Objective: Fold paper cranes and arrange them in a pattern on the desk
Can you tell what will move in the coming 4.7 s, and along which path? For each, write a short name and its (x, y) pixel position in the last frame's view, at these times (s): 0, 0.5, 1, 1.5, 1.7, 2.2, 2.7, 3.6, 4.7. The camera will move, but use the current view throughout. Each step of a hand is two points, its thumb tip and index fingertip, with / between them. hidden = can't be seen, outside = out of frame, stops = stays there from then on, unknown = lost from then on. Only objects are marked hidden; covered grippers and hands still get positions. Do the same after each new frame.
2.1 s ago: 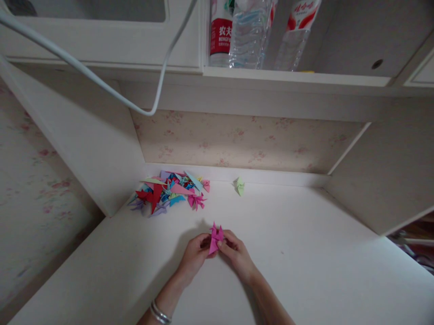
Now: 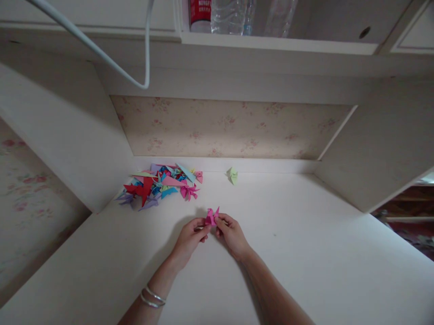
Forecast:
magenta paper crane: (212, 218) (226, 199) (243, 174) stops
magenta paper crane: (192, 192) (192, 192) (192, 192) (192, 192) (192, 192) (192, 192) (192, 192) (198, 197) (219, 219)
left hand: (212, 227)/(212, 223) (210, 225)/(210, 225) (211, 225)/(213, 230) (211, 225)/(213, 229) (210, 225)/(213, 229) (210, 225)/(213, 229) (210, 229)/(214, 232) (194, 197)/(193, 198) (211, 212)/(213, 213)
right hand: (217, 218)/(212, 219) (229, 202)/(227, 206) (247, 175)/(245, 175) (244, 174)/(242, 175) (245, 174)/(242, 175) (250, 178)/(250, 175) (237, 209)/(237, 207) (220, 219)/(218, 221) (224, 214)/(219, 218)

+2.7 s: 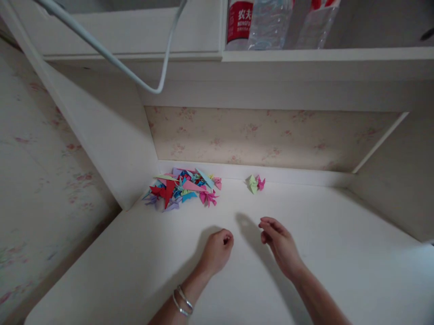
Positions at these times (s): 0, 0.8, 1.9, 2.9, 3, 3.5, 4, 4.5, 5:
magenta paper crane: (211, 198) (218, 204) (243, 230) stops
left hand: (232, 239)/(236, 243) (215, 204)/(214, 205) (235, 222)/(236, 223) (239, 226)/(240, 227) (239, 226)/(240, 228) (239, 226)/(240, 227) (238, 226)/(239, 226) (238, 225)/(238, 223) (235, 222)/(233, 219)
right hand: (263, 222)/(261, 220) (243, 230)/(241, 232) (249, 226)/(243, 229) stops

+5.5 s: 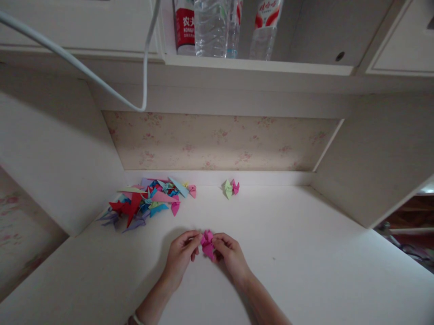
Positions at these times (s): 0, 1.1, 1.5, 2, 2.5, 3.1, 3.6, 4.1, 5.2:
magenta paper crane: (207, 244) (205, 216) (243, 187) hidden hidden (240, 189) stops
magenta paper crane: (175, 208) (175, 208) (175, 208) (175, 208) (175, 208) (175, 208) (175, 208) (175, 208) (197, 228)
left hand: (202, 236)/(203, 237) (204, 215)/(202, 216) (247, 183)/(247, 185) unknown
right hand: (213, 238)/(210, 243) (222, 230)/(217, 236) (212, 241)/(207, 246) (212, 244)/(205, 243) (215, 242)/(208, 244) (212, 240)/(208, 246) (206, 244)/(204, 250) (184, 210)/(182, 209) (197, 221)/(198, 225)

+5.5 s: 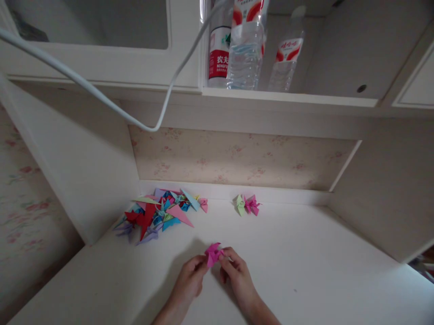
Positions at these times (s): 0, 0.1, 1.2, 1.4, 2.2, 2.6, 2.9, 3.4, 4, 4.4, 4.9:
magenta paper crane: (214, 253) (211, 251) (213, 274) (211, 274) (214, 261) (214, 259) (214, 259) (214, 259) (213, 258) (213, 258) (230, 228)
left hand: (213, 259)/(211, 264) (210, 260)/(205, 266) (207, 273)/(199, 283) (206, 270)/(200, 282) (207, 265)/(199, 276) (206, 263)/(199, 274) (208, 263)/(201, 273) (208, 263)/(200, 272) (208, 264)/(201, 272) (208, 263)/(201, 272) (206, 264)/(206, 270)
right hand: (221, 255)/(218, 261) (223, 256)/(220, 255) (218, 267)/(212, 267) (215, 270)/(211, 267) (217, 262)/(212, 248) (219, 256)/(215, 265) (219, 255)/(216, 263) (219, 255)/(215, 263) (218, 256)/(216, 263) (218, 255)/(216, 262) (234, 230)/(232, 229)

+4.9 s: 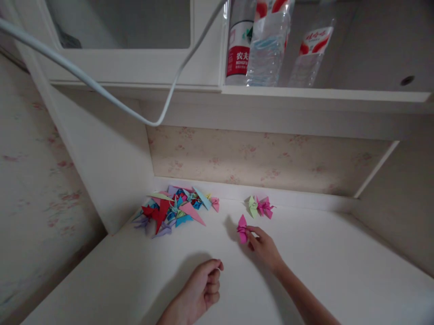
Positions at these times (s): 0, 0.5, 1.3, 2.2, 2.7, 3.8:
magenta paper crane: (243, 229) (255, 218) stops
light pink paper crane: (215, 204) (215, 204) (215, 204) (215, 204) (217, 204) (237, 270)
left hand: (219, 263)/(219, 269) (220, 266)/(220, 271) (222, 267)/(221, 272) (226, 264)/(226, 269) (217, 202)/(215, 198) (230, 269)/(231, 270)
right hand: (248, 232)/(245, 230) (260, 217)/(256, 217) (267, 224)/(266, 216) (249, 280)/(245, 279) (247, 278)/(243, 284) (248, 268)/(238, 257)

